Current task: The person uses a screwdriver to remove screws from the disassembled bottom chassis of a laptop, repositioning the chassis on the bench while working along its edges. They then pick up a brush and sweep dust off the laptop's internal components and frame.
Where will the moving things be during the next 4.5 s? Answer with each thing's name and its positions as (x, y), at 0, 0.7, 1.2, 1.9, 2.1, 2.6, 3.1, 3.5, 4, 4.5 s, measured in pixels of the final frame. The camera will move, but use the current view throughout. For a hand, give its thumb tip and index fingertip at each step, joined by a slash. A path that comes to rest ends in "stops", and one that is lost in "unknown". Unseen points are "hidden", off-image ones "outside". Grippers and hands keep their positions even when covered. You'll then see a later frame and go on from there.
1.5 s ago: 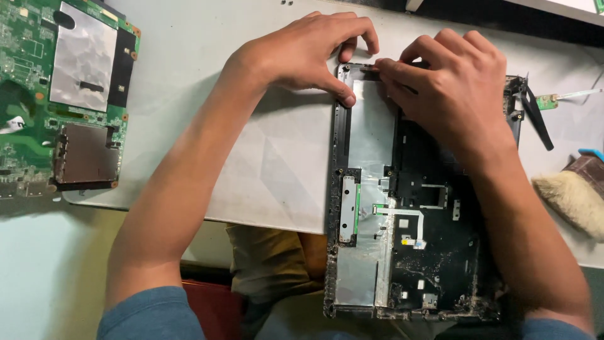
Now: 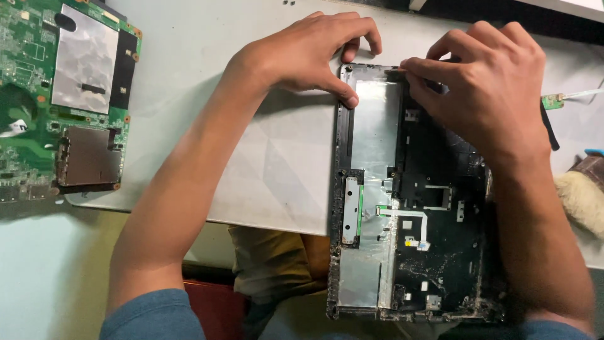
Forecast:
orange and black screwdriver: (447, 64) (427, 72) (438, 72) (432, 72) (420, 75) (422, 87) (456, 68) (446, 66) (465, 65) (467, 76)
left hand: (352, 111)/(369, 59) (350, 109)/(370, 57) (351, 110)/(368, 58) (351, 109)/(370, 58) (352, 109)/(371, 57) (352, 110)/(369, 58) (353, 108)/(369, 58) (396, 76)/(387, 67) (387, 37)/(370, 45) (353, 101)/(355, 54)
right hand: (406, 61)/(410, 68) (390, 60)/(400, 76) (413, 63)/(407, 84) (387, 76)/(392, 75) (378, 78)/(382, 77) (389, 73)/(386, 69) (437, 63)/(433, 61) (422, 62)/(424, 56) (444, 62)/(439, 58) (430, 100)/(463, 85)

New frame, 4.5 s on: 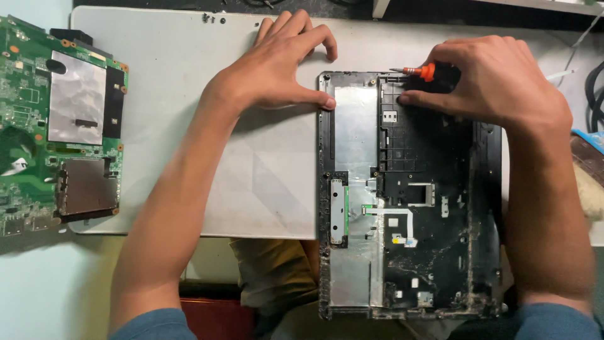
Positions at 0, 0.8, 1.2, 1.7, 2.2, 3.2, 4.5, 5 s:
black laptop chassis: (410, 194) (305, 188) (300, 168) (291, 146) (293, 140) (294, 147) stops
orange and black screwdriver: (438, 73) (481, 50) (486, 38) (433, 53) (437, 57) (430, 53) (426, 59) (424, 61)
left hand: (332, 108)/(329, 64) (386, 114)/(375, 80) (403, 134)/(413, 92) (381, 92)/(390, 64) stops
right hand: (405, 99)/(436, 81) (503, 46)/(460, 48) (482, 53)/(489, 43) (399, 32)/(437, 37) (406, 26)/(445, 42) (421, 24)/(437, 28) (414, 34)/(429, 39) (412, 38)/(424, 46)

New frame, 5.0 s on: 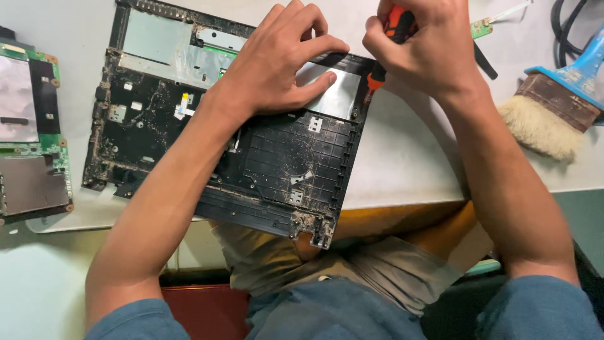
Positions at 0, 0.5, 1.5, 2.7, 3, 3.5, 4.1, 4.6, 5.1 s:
orange and black screwdriver: (389, 47) (391, 49) (388, 49) (388, 52) (388, 53) (385, 56) (383, 56) (386, 55) (407, 45)
right hand: (378, 20)/(390, 30) (381, 18)/(393, 29) (378, 20)/(396, 31) (373, 26)/(388, 39) (372, 26)/(388, 37) (372, 27)/(386, 39) (368, 29)/(383, 42) (373, 24)/(384, 36) (395, 5)/(425, 34)

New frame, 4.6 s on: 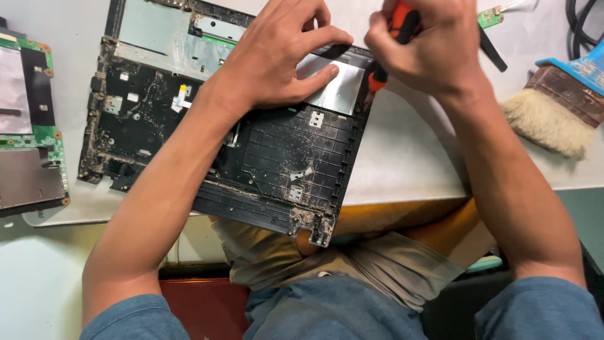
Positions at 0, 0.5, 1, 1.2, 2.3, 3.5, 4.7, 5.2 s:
orange and black screwdriver: (392, 49) (413, 39) (389, 54) (390, 54) (412, 142) (397, 155) (403, 154) (409, 141)
right hand: (378, 17)/(390, 29) outside/(432, 28) (371, 24)/(387, 36) (374, 23)/(389, 36) (387, 135)/(414, 140) (377, 141)/(401, 156) (379, 136)/(403, 150) (389, 123)/(415, 137)

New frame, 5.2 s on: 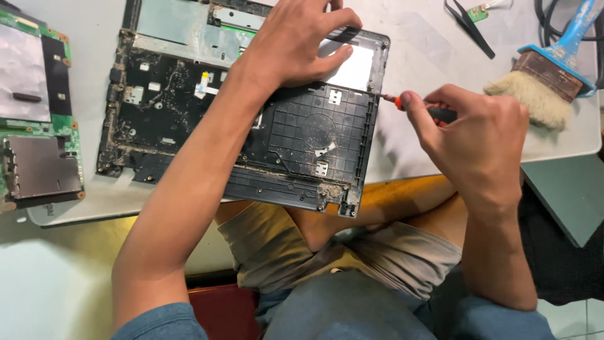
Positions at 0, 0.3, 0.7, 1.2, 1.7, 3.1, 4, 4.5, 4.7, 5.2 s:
orange and black screwdriver: (423, 109) (423, 96) (421, 91) (426, 90) (428, 82) (424, 84) (430, 64) (433, 88) (427, 87) (434, 80)
right hand: (404, 93)/(427, 105) (397, 87)/(426, 90) (394, 85)/(433, 81) (401, 83)/(433, 83) (393, 88)/(432, 81) (398, 73)/(423, 84) (408, 55)/(423, 62) (406, 88)/(430, 89) (397, 86)/(424, 85) (410, 64)/(438, 76)

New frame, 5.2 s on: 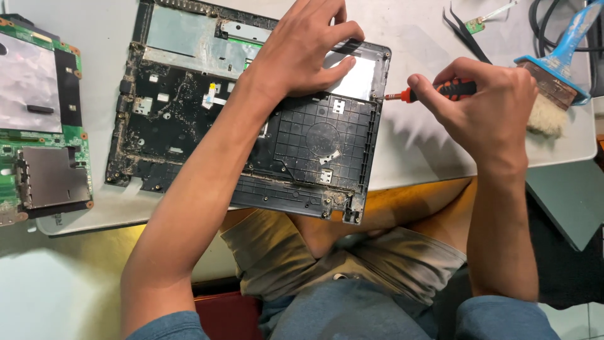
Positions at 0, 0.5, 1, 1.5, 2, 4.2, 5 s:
orange and black screwdriver: (434, 92) (433, 70) (431, 64) (430, 84) (431, 97) (418, 110) (416, 108)
right hand: (411, 76)/(438, 87) (410, 56)/(447, 69) (405, 57)/(442, 60) (399, 78)/(438, 78) (396, 94)/(435, 96) (394, 109)/(426, 114) (394, 111)/(417, 109)

